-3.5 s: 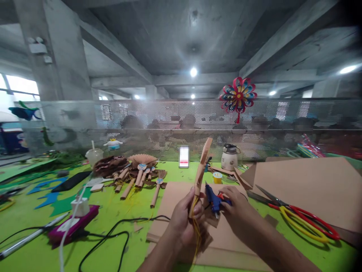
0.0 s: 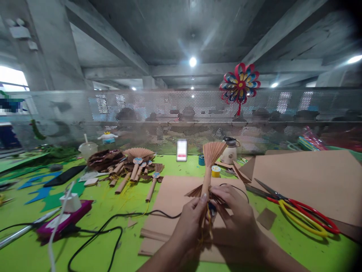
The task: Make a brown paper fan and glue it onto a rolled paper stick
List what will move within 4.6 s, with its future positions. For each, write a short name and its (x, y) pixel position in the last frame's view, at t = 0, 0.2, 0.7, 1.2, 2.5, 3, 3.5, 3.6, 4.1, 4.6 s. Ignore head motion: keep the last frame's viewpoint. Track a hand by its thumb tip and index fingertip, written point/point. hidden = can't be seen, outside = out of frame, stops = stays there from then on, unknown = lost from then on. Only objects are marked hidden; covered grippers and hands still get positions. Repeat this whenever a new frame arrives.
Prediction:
pleated brown paper fan on a rolled stick: (208, 176) (207, 176) (205, 175) (206, 175) (203, 176) (197, 176) (194, 170) (195, 170) (208, 174) (208, 175)
left hand: (207, 194)/(211, 207) (207, 194)/(213, 207) (205, 194)/(213, 205) (205, 193)/(213, 200) (203, 191)/(210, 199) (200, 190)/(198, 198) (199, 190)/(197, 189) (200, 191)/(198, 190) (212, 197)/(211, 198) (213, 200)/(213, 200)
right hand: (218, 203)/(210, 193) (218, 204)/(211, 194) (215, 211)/(209, 195) (221, 212)/(212, 195) (221, 210)/(213, 187) (224, 187)/(219, 192) (221, 187)/(218, 186) (223, 185)/(220, 185) (218, 193)/(212, 189) (217, 200)/(211, 198)

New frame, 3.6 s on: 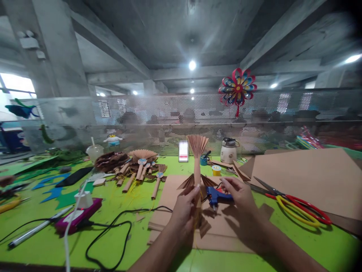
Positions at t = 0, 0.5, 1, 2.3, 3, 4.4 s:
pleated brown paper fan on a rolled stick: (197, 168) (208, 171) (207, 172) (206, 173) (203, 172) hidden
left hand: (202, 186)/(200, 186) (213, 191)/(212, 193) (214, 194)/(214, 195) (213, 193)/(213, 192) (209, 190)/(210, 190) unknown
right hand: (223, 181)/(220, 182) (218, 187)/(213, 185) (217, 194)/(212, 193) (217, 197)/(209, 189) (219, 191)/(215, 181) (227, 181)/(223, 183)

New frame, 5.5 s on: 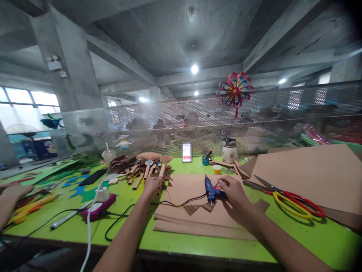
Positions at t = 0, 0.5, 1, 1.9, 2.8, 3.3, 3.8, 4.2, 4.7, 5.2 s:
folded brown paper scrap: (241, 170) (241, 170) (241, 170) (241, 170) (238, 168) (263, 149) (248, 159) stops
small brown paper piece with a curved edge: hidden hidden hidden hidden hidden hidden hidden (242, 166) (217, 179) (208, 183)

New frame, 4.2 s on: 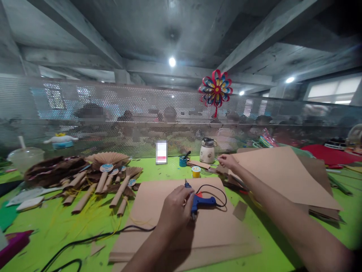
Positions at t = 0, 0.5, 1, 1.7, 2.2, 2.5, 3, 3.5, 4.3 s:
small brown paper piece with a curved edge: (222, 168) (205, 190) (194, 196) (196, 197) (194, 194) (195, 194) (191, 191) (192, 190) (194, 185)
left hand: (193, 195)/(196, 195) (196, 192)/(202, 196) (194, 191)/(198, 194) (195, 194)/(199, 196) (197, 195)/(200, 189) (197, 195)/(201, 189) (192, 191)/(194, 186) (192, 191)/(197, 191) (190, 185)/(198, 185)
right hand: (216, 156)/(217, 159) (209, 173)/(207, 172) (204, 182)/(199, 186) (200, 189)/(196, 185) (199, 195)/(194, 189) (199, 196)/(195, 190) (201, 192)/(197, 187) (201, 195)/(196, 193) (201, 187)/(202, 193)

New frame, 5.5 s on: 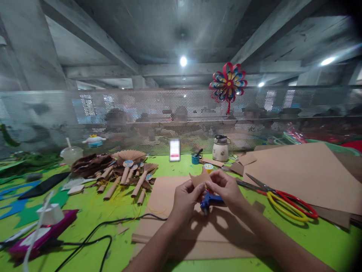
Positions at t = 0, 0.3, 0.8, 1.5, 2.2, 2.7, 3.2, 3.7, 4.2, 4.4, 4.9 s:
small brown paper piece with a curved edge: (200, 181) (200, 180) (198, 180) (201, 183) (203, 184) (205, 185) (205, 187) (203, 184) (202, 187) stops
left hand: (207, 185)/(206, 189) (207, 185)/(205, 186) (207, 185)/(204, 185) (204, 188)/(203, 184) (208, 190)/(205, 187) (204, 182)/(207, 191) (208, 187)/(208, 192) (207, 185)/(206, 189) (197, 178)/(206, 182) (199, 185)/(203, 185) (202, 185)/(205, 180)
right hand: (207, 183)/(209, 180) (207, 183)/(207, 176) (207, 184)/(206, 178) (212, 183)/(210, 177) (212, 181)/(212, 183) (211, 181)/(212, 183) (210, 182)/(212, 184) (211, 179)/(212, 186) (207, 186)/(211, 194) (209, 192)/(208, 193) (216, 191)/(210, 190)

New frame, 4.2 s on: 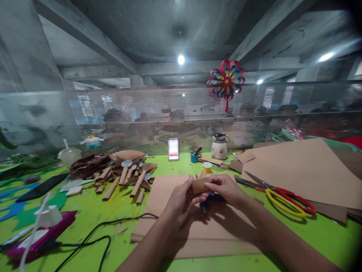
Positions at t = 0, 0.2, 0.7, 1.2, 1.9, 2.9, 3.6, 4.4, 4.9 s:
left hand: (194, 177)/(204, 181) (197, 183)/(201, 183) (200, 184)/(203, 179) (203, 188)/(204, 177) (202, 184)/(199, 180) (190, 176)/(193, 179) (197, 183)/(199, 181) (194, 179)/(193, 188) (194, 178)/(198, 189)
right hand: (204, 184)/(209, 192) (206, 190)/(206, 192) (214, 189)/(208, 188) (209, 185)/(205, 180) (206, 187)/(208, 187) (203, 189)/(207, 188) (204, 187)/(204, 186) (209, 181)/(210, 184) (209, 179)/(210, 182)

